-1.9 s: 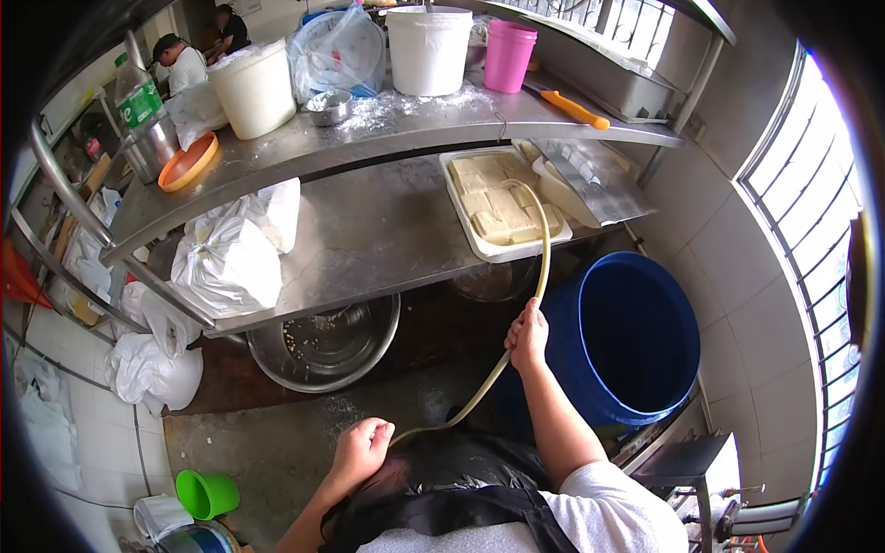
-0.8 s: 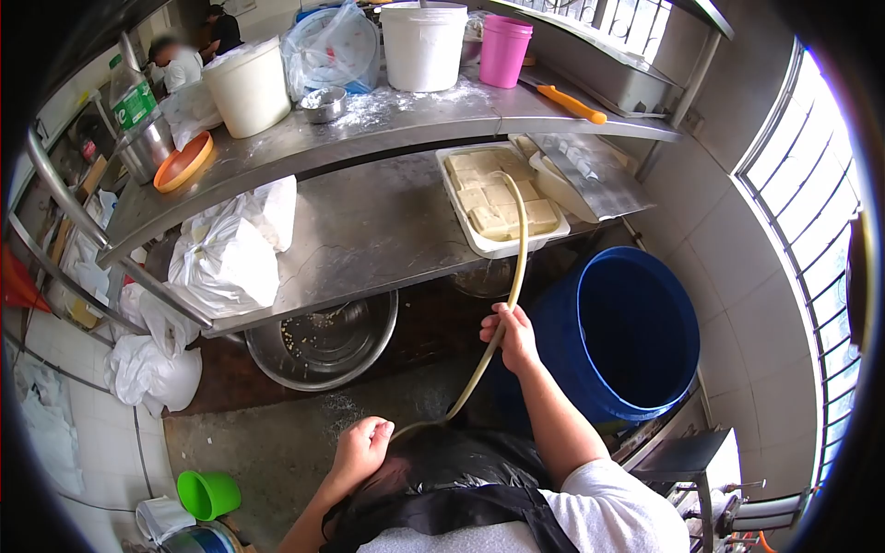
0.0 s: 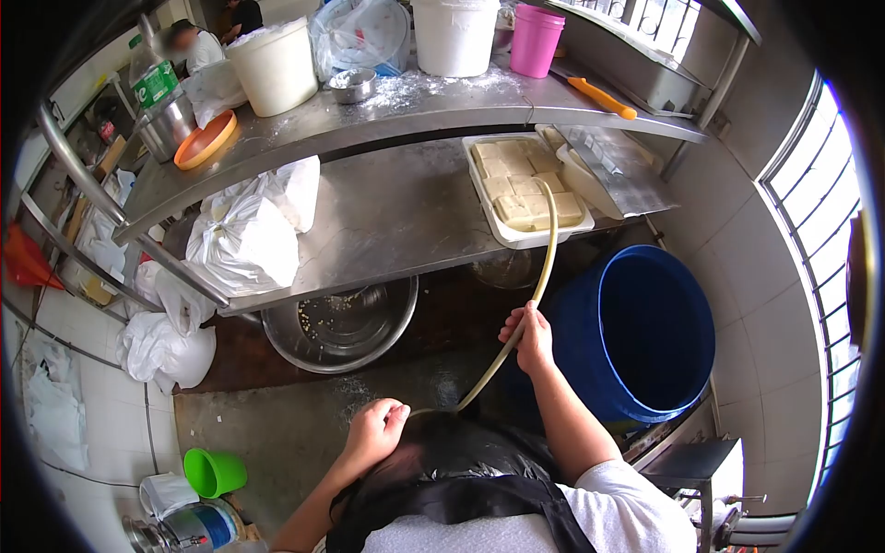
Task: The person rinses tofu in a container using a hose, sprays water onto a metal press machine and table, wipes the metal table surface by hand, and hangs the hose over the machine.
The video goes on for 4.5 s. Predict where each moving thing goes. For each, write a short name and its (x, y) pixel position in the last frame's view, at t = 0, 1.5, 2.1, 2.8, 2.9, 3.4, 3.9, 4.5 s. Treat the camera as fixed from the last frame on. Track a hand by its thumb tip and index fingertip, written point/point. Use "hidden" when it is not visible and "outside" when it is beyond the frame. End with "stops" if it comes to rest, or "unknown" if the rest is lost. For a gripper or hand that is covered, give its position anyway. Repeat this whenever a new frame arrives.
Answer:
pale yellow water hose: (538, 294) (542, 320) (567, 305) (567, 259) (561, 249) (550, 217) (544, 213) hidden
right hand: (530, 301)/(516, 311) (533, 330)/(521, 343) (556, 314)/(544, 328) (559, 266)/(547, 282) (553, 255)/(542, 274) (543, 220)/(535, 242) (537, 216)/(531, 238) unknown

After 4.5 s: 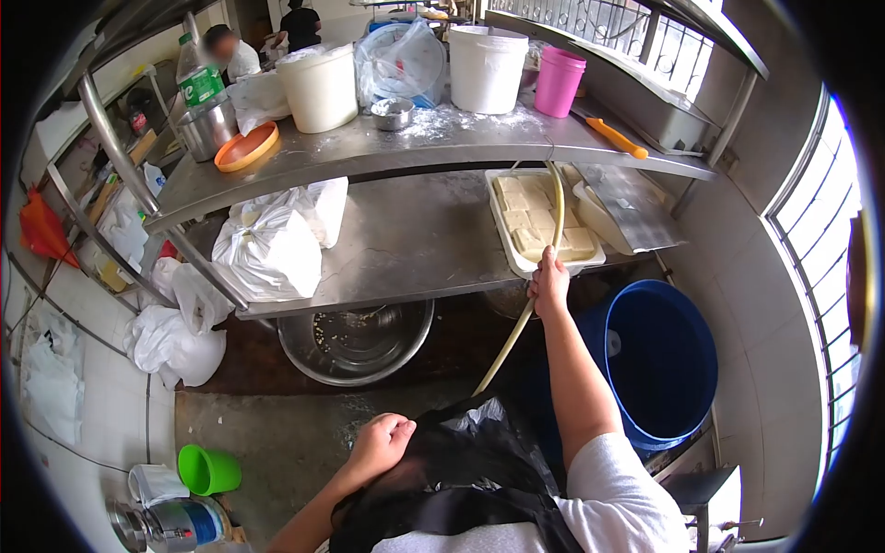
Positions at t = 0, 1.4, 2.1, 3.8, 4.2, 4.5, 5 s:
pale yellow water hose: hidden (595, 274) (581, 285) (586, 313) (585, 312) (585, 312) (578, 315)

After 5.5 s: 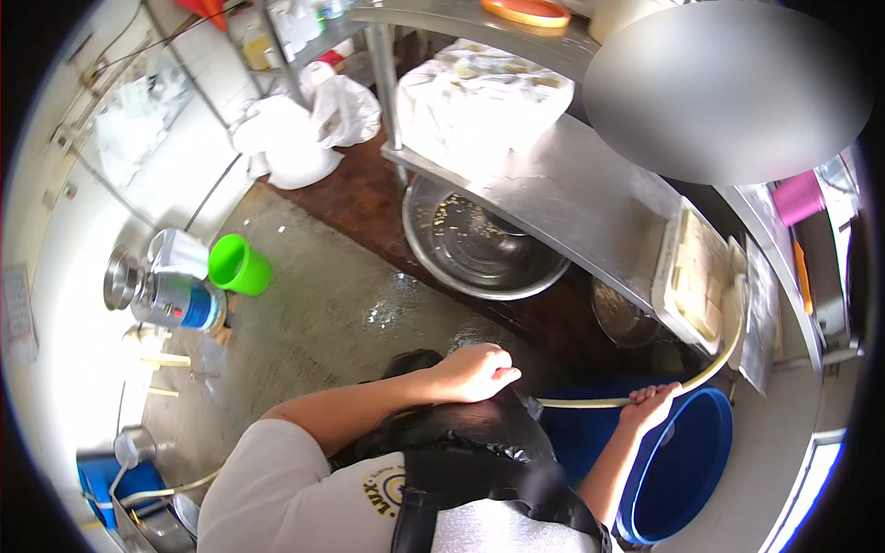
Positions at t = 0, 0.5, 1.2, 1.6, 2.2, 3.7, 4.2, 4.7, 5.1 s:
pale yellow water hose: (687, 387) (690, 386) (687, 385) (672, 398) (672, 404) (713, 301) stops
left hand: (512, 376)/(497, 376) (518, 374)/(514, 368) (526, 374)/(518, 369) (524, 374)/(516, 370) (524, 374)/(517, 369) (541, 336)/(531, 331) unknown
right hand: (681, 383)/(661, 390) (681, 385)/(663, 390) (680, 384)/(664, 390) (663, 393)/(646, 399) (660, 401)/(643, 407) (707, 299)/(692, 311) (706, 296)/(690, 308) unknown

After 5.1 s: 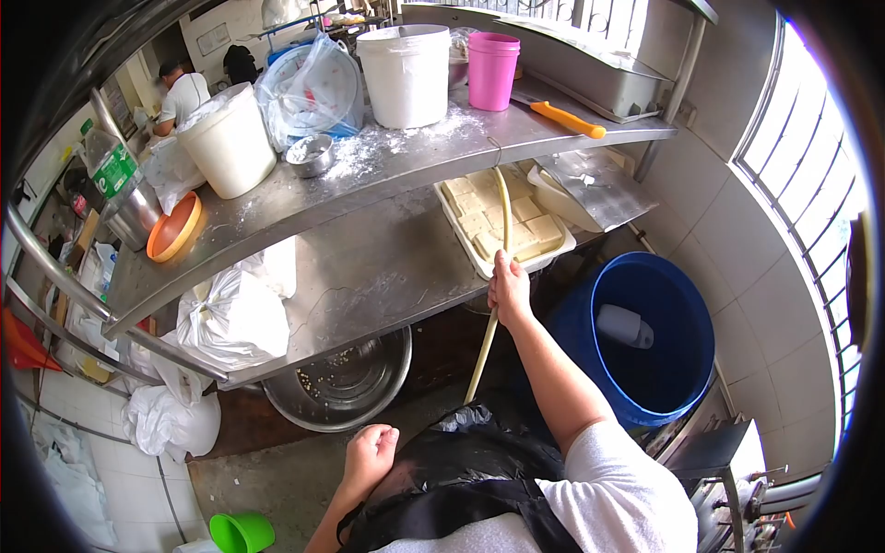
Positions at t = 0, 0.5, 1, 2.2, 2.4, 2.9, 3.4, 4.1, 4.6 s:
pale yellow water hose: (507, 245) (535, 261) (546, 301) (553, 320) (558, 323) (565, 333) (615, 285) (608, 268) (603, 255)
left hand: (395, 431)/(390, 432) (395, 431)/(389, 432) (374, 444)/(371, 445) (247, 183)/(240, 197) (249, 165)/(243, 189) (247, 165)/(240, 186) (251, 165)/(242, 185) (260, 168)/(252, 191) (266, 169)/(253, 196)
right hand: (500, 251)/(497, 271) (527, 264)/(520, 284) (535, 308)/(527, 328) (545, 331)/(532, 334) (551, 334)/(540, 341) (558, 344)/(550, 355) (607, 292)/(594, 302) unknown

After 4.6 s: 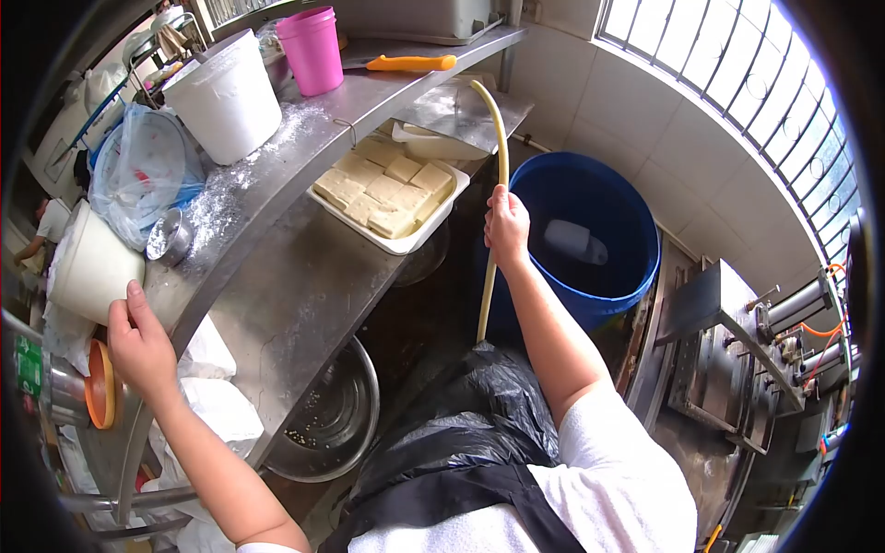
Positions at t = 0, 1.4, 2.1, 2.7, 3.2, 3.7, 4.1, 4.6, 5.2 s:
pale yellow water hose: (503, 180) (385, 228) (383, 401) (511, 536) outside outside outside outside outside
left hand: (134, 284)/(139, 316) (139, 291)/(144, 322) (260, 349)/(262, 352) (453, 472)/(478, 471) outside outside outside outside outside
right hand: (500, 185)/(491, 204) (382, 238)/(387, 260) (397, 438)/(417, 439) outside outside outside outside outside outside

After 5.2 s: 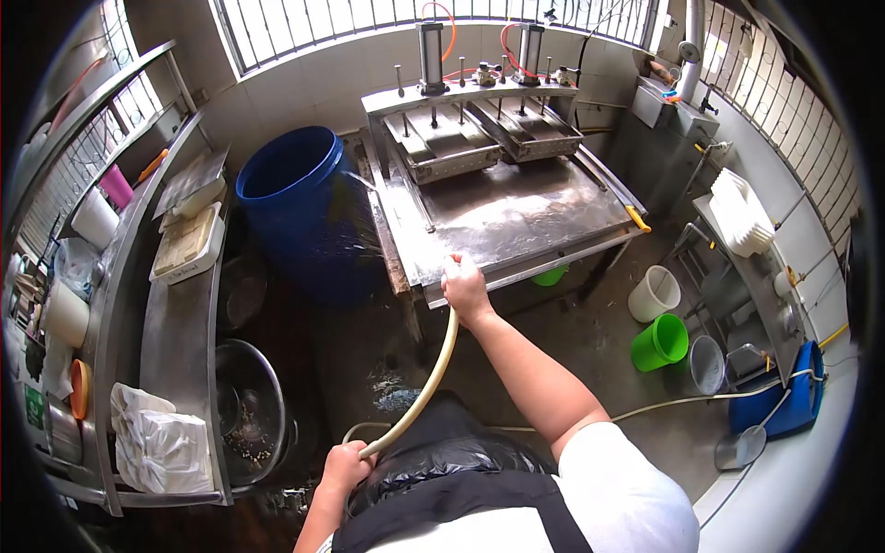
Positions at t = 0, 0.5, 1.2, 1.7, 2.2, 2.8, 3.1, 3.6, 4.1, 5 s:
pale yellow water hose: (427, 393) (424, 386) (416, 368) (461, 365) (516, 384) (612, 365) (647, 332) (660, 277) (662, 295) (704, 316)
left hand: (375, 452)/(370, 454) (369, 445)/(364, 446) (360, 421)/(355, 423) (391, 407)/(383, 408) (442, 432)/(431, 433) (536, 413)/(526, 412) (577, 372)/(562, 376) (607, 316)/(595, 321) (633, 335)/(623, 340) (677, 341)/(666, 354)
right hand: (445, 259)/(442, 259) (449, 256)/(449, 258) (458, 231)/(460, 233) (524, 229)/(522, 232) (549, 242)/(542, 245) (651, 244)/(644, 245) (670, 226)/(664, 229) (673, 191)/(669, 194) (658, 217)/(654, 218) (702, 246)/(698, 247)

